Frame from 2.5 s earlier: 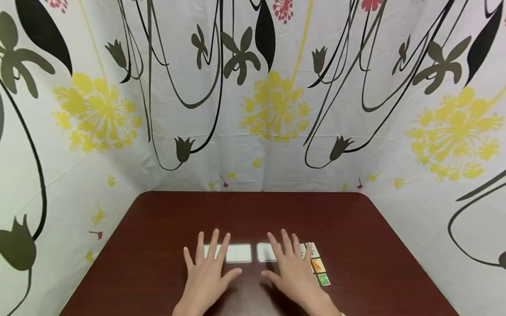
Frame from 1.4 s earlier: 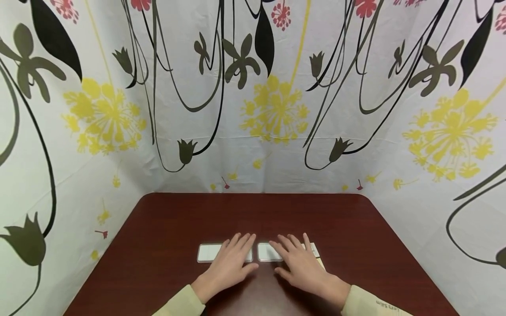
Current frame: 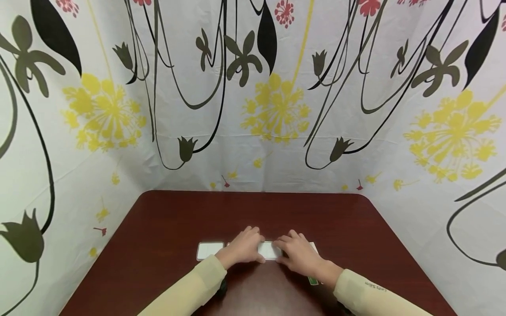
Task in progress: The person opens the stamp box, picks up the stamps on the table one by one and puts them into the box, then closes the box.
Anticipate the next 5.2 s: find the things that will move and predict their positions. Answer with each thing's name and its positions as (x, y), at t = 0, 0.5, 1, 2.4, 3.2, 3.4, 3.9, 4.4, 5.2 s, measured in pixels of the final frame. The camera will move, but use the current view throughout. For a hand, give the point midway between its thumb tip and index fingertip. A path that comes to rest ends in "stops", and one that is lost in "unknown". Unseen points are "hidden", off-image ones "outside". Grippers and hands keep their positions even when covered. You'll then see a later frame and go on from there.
clear plastic box lid: (270, 250) (270, 250) (269, 249) (270, 248) (270, 230) (269, 225) (267, 214) stops
left hand: (269, 255) (269, 254) (267, 256) (270, 250) (269, 230) (268, 225) (267, 216) stops
right hand: (279, 253) (279, 254) (279, 255) (279, 250) (281, 234) (281, 229) (279, 218) stops

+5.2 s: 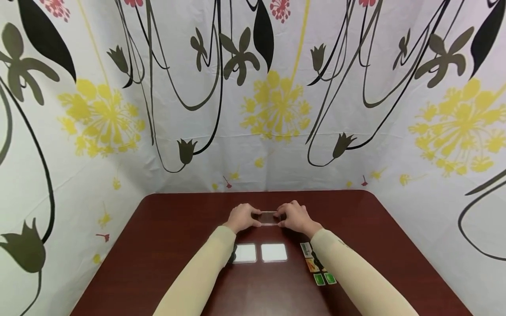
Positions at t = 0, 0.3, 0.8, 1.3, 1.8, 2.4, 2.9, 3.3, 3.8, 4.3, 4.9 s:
left hand: (266, 218) (266, 218) (258, 213) (242, 211) (238, 239) (241, 253) (240, 256) stops
right hand: (281, 221) (280, 220) (279, 212) (265, 217) (251, 241) (252, 254) stops

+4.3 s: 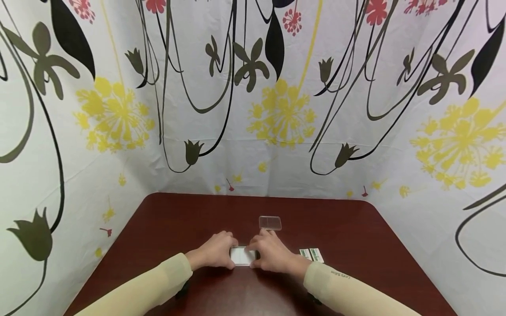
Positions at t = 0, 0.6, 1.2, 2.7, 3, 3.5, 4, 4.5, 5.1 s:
clear plastic box lid: (243, 255) (243, 254) (242, 246) (243, 219) stops
left hand: (239, 259) (239, 258) (238, 246) (242, 219) (242, 220) (243, 224) (243, 223) (243, 224) (237, 219)
right hand: (253, 260) (251, 257) (252, 250) (255, 222) (255, 222) (255, 225) (255, 225) (254, 225) (255, 220)

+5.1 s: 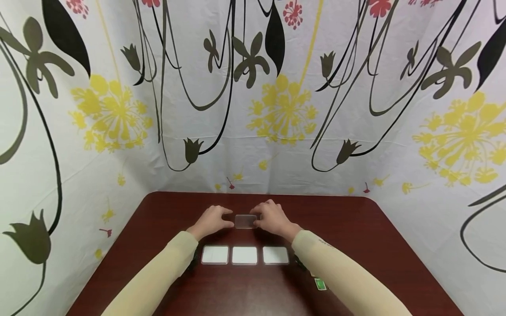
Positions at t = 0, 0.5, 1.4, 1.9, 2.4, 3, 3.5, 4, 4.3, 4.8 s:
left hand: (238, 218) (226, 224) (216, 252) (216, 256) (216, 256) (216, 256) (215, 256) (215, 257) (215, 257) (215, 251)
right hand: (256, 219) (249, 223) (225, 253) (225, 258) (224, 258) (224, 257) (224, 257) (223, 258) (223, 257) (224, 252)

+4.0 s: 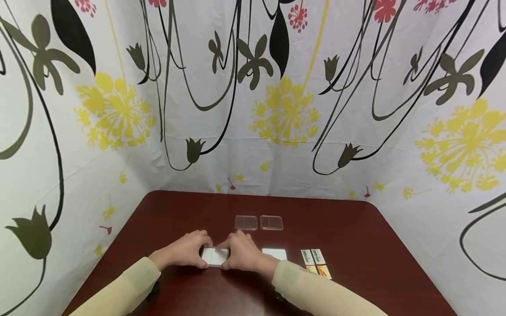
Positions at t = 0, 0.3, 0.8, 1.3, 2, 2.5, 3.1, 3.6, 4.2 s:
clear plastic box lid: (215, 255) (215, 255) (215, 251) (216, 236) (218, 218) (221, 220) stops
left hand: (215, 258) (214, 257) (215, 251) (216, 236) (217, 218) (220, 221) stops
right hand: (223, 259) (223, 258) (224, 253) (228, 240) (229, 219) (231, 220) (231, 223) stops

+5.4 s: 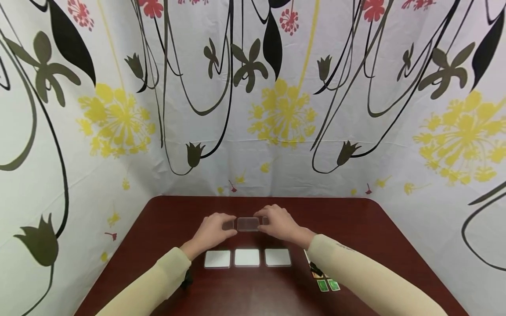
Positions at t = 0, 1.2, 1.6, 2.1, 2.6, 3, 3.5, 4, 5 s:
white and green stamp: (308, 255) (308, 255) (308, 255) (311, 253) (310, 251) (306, 247) (295, 247) (287, 252) (286, 254)
left hand: (241, 225) (281, 256) (280, 257) (281, 257) (280, 257) stops
right hand: (260, 223) (310, 246) (312, 248) (313, 254) (313, 251) (310, 248) (299, 247) (291, 253) (288, 255)

